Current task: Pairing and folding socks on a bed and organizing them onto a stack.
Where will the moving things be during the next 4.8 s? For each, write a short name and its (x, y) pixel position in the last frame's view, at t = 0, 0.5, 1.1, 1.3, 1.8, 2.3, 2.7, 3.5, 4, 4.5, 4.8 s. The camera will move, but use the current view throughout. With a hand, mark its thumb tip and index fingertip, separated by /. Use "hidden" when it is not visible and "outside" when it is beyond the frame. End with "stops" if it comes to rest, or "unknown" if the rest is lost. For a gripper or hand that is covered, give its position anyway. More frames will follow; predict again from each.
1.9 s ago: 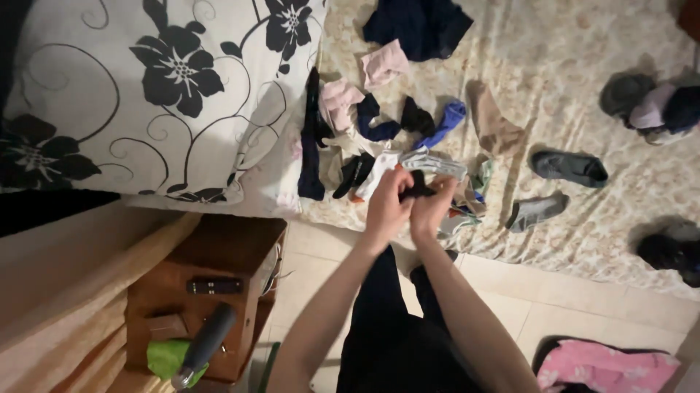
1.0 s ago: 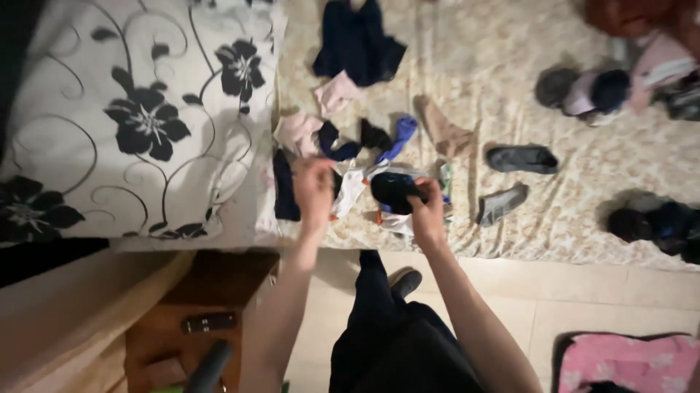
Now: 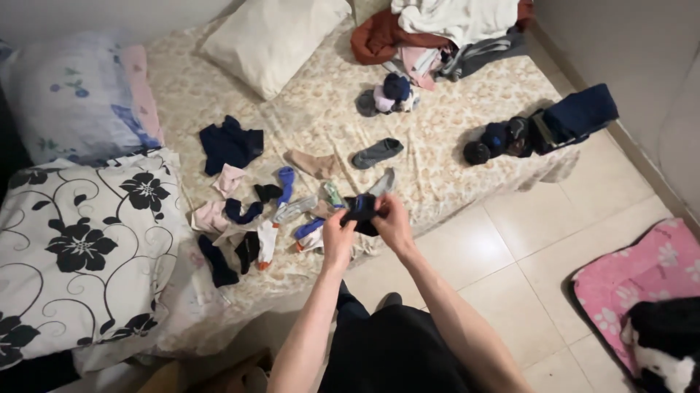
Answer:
black sock pair with blue marking: (362, 213) (350, 216) (359, 195) (384, 181) (495, 144) (497, 114) stops
white sock with orange toe: (266, 243) (266, 243) (266, 243) (266, 243) (266, 243) (266, 243) (266, 243) (266, 243) (265, 237) (303, 231) (332, 208)
white sock with orange toe: (311, 241) (311, 241) (311, 241) (311, 241) (311, 241) (311, 241) (311, 241) (318, 242) (323, 224) (313, 234) (338, 209)
left hand: (355, 220)/(355, 215) (342, 200)/(347, 198) (346, 167)/(344, 168) (375, 161)/(368, 156) (439, 160)/(438, 164) (428, 161)/(427, 165) (388, 183)/(386, 185) (296, 287)/(298, 289) (272, 266)/(268, 257) (298, 225)/(296, 224) (325, 209)/(326, 205)
right hand: (371, 220)/(374, 208) (369, 208)/(359, 185) (375, 174)/(369, 167) (386, 173)/(387, 163) (493, 146)/(496, 135) (488, 129)/(492, 117) (406, 166)/(401, 165) (334, 241)/(329, 242) (320, 213)/(319, 215) (306, 220)/(308, 223) (341, 196)/(335, 197)

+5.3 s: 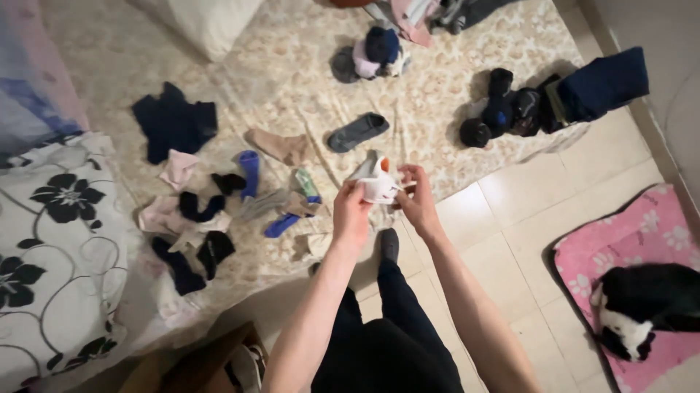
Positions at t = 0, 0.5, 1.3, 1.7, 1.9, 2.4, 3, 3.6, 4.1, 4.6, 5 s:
white sock with orange toe: (378, 187) (413, 160) (384, 73) (385, 84) stops
white sock with orange toe: (381, 182) (413, 161) (383, 73) (383, 85) stops
green and white sock: (327, 267) (327, 267) (327, 267) (327, 267) (327, 267) (327, 267) (356, 277) (318, 275) (263, 246) (243, 216) (295, 194)
green and white sock: (306, 182) (306, 182) (306, 182) (306, 182) (306, 182) (306, 182) (306, 182) (306, 182) (304, 178) (258, 181) (314, 206)
left hand: (359, 183)/(364, 181) (400, 136)/(402, 145) (331, 210)/(330, 210) (319, 306)/(318, 303) (334, 325)/(335, 322) (365, 279)/(357, 275) (355, 284)/(350, 279) (313, 296)/(317, 288) (240, 258)/(244, 256) (216, 227)/(223, 219) (228, 208)/(258, 196)
right hand: (398, 194)/(400, 169) (432, 139)/(421, 138) (380, 110)/(371, 87) (351, 261)/(345, 260) (365, 282)/(359, 282) (361, 282)/(356, 282) (361, 276)/(356, 271) (342, 282)/(325, 280) (300, 190)/(301, 184) (255, 166)/(252, 160) (267, 193)/(259, 182)

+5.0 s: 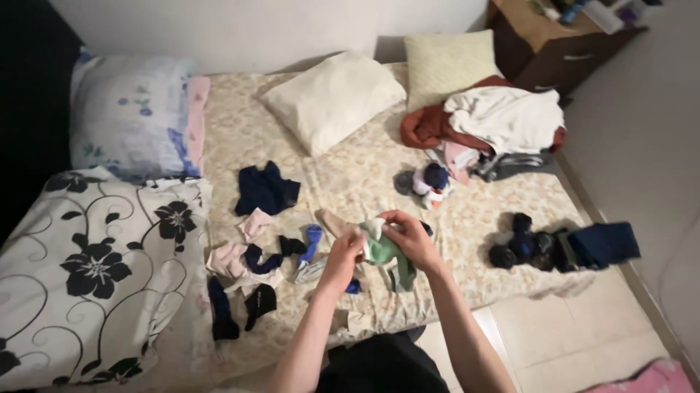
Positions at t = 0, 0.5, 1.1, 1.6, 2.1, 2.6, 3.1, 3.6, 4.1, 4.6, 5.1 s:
green and white sock: (377, 247) (397, 243) (423, 247) (430, 237) (414, 174) (391, 188) stops
green and white sock: (397, 255) (401, 245) (424, 246) (431, 236) (414, 173) (392, 187) stops
bright blue sock: (311, 241) (311, 241) (311, 241) (311, 241) (311, 241) (311, 241) (299, 229) (243, 303) (314, 261) (353, 263) (388, 243)
bright blue sock: (353, 286) (353, 286) (353, 286) (353, 286) (353, 286) (353, 286) (335, 283) (321, 271) (315, 261) (353, 263) (388, 242)
left hand: (352, 232)/(368, 232) (397, 245)/(398, 252) (410, 240)/(413, 247) (423, 216)/(423, 219) (368, 221)/(367, 222) (354, 256)/(352, 260) (308, 232)/(305, 230) (239, 302)/(230, 305) (322, 268)/(316, 259) (343, 259)/(348, 258) (372, 228)/(377, 228)
right hand: (386, 227)/(382, 219) (406, 252)/(407, 244) (435, 253)/(439, 245) (446, 220)/(441, 215) (416, 185)/(409, 172) (396, 205)/(390, 200) (352, 285)/(348, 286) (332, 269)/(334, 260) (326, 270)/(326, 260) (366, 265)/(361, 249) (399, 239)/(400, 242)

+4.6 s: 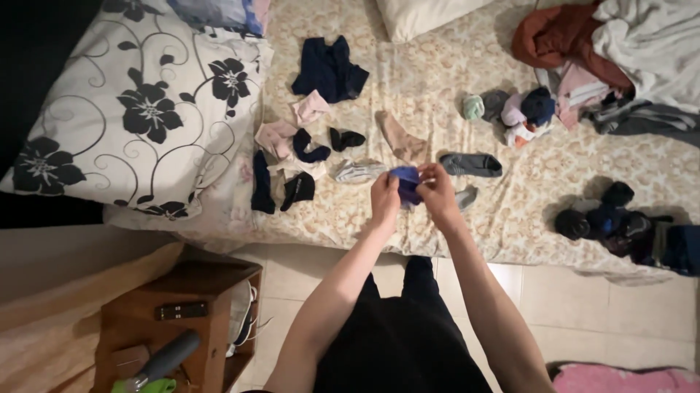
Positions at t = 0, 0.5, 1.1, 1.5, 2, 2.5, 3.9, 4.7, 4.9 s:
bright blue sock: (406, 183) (449, 175) (543, 174) (551, 137) stops
bright blue sock: (406, 183) (450, 175) (543, 173) (552, 137) (548, 141) stops
pale pink sock: (276, 138) (276, 138) (276, 138) (276, 138) (276, 138) (276, 138) (227, 110) (284, 138) (312, 167)
pale pink sock: (311, 107) (311, 107) (311, 107) (311, 107) (311, 107) (311, 107) (316, 108) (369, 149) (385, 173)
left hand: (395, 175)/(401, 175) (441, 150)/(447, 151) (544, 147)/(543, 141) (498, 144)/(498, 144) (410, 157)/(408, 158) (279, 183)/(280, 184) (219, 110)/(220, 101) (286, 134)/(286, 125) (336, 172)/(342, 166)
right hand: (419, 189)/(419, 170) (467, 171)/(467, 176) (546, 173)/(553, 169) (533, 148)/(553, 134) (440, 160)/(438, 156) (354, 181)/(351, 175) (319, 122)/(322, 114) (387, 139)/(388, 136) (404, 164)/(407, 159)

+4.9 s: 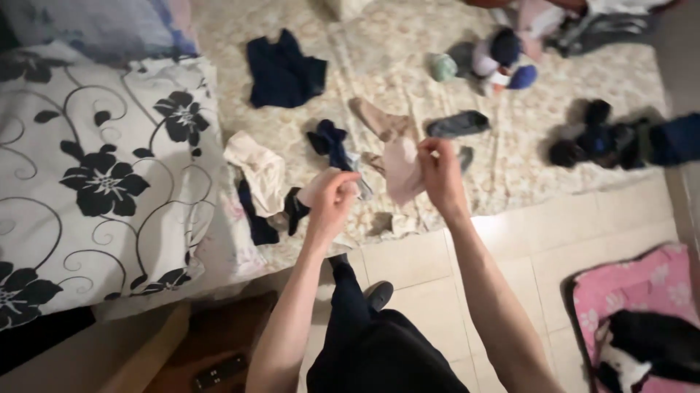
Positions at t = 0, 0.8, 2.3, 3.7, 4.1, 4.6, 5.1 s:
pale pink sock: (323, 188) (457, 284) (460, 211) (498, 71) (511, 65) stops
pale pink sock: (402, 168) (463, 289) (462, 211) (499, 71) (511, 65) stops
light gray ankle sock: (360, 180) (360, 180) (360, 180) (360, 180) (347, 173) (441, 155) (471, 165)
left hand: (353, 186)/(356, 176) (455, 272)/(451, 267) (457, 194)/(451, 190) (409, 138)/(406, 136) (358, 188)/(341, 193) (422, 181)/(422, 172) (460, 164)/(457, 164)
right hand: (421, 153)/(422, 146) (476, 284)/(471, 269) (477, 213)/(487, 190) (487, 84)/(501, 65) (483, 111)/(484, 104) (454, 151)/(452, 141) (481, 172)/(475, 165)

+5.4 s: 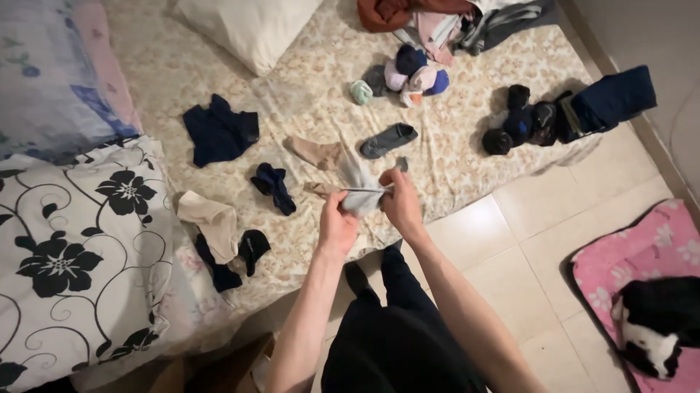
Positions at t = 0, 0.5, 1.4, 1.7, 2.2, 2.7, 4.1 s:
light gray ankle sock: (362, 190) (385, 219) (395, 176) (432, 149) (428, 159) (400, 177) (533, 96)
gray ankle sock: (401, 165) (401, 165) (401, 165) (395, 177) (416, 152) (400, 176) (533, 96)
left hand: (340, 192)/(347, 192) (379, 184)/(385, 187) (371, 160)/(370, 165) (384, 175)/(380, 178) (423, 171)/(420, 170) (387, 168)/(385, 165) (462, 134)/(458, 138)
right hand: (387, 195)/(384, 181) (403, 208)/(387, 201) (423, 157)/(406, 177) (444, 146)/(437, 158) (440, 156)/(423, 172) (427, 158)/(395, 168) (521, 123)/(523, 100)

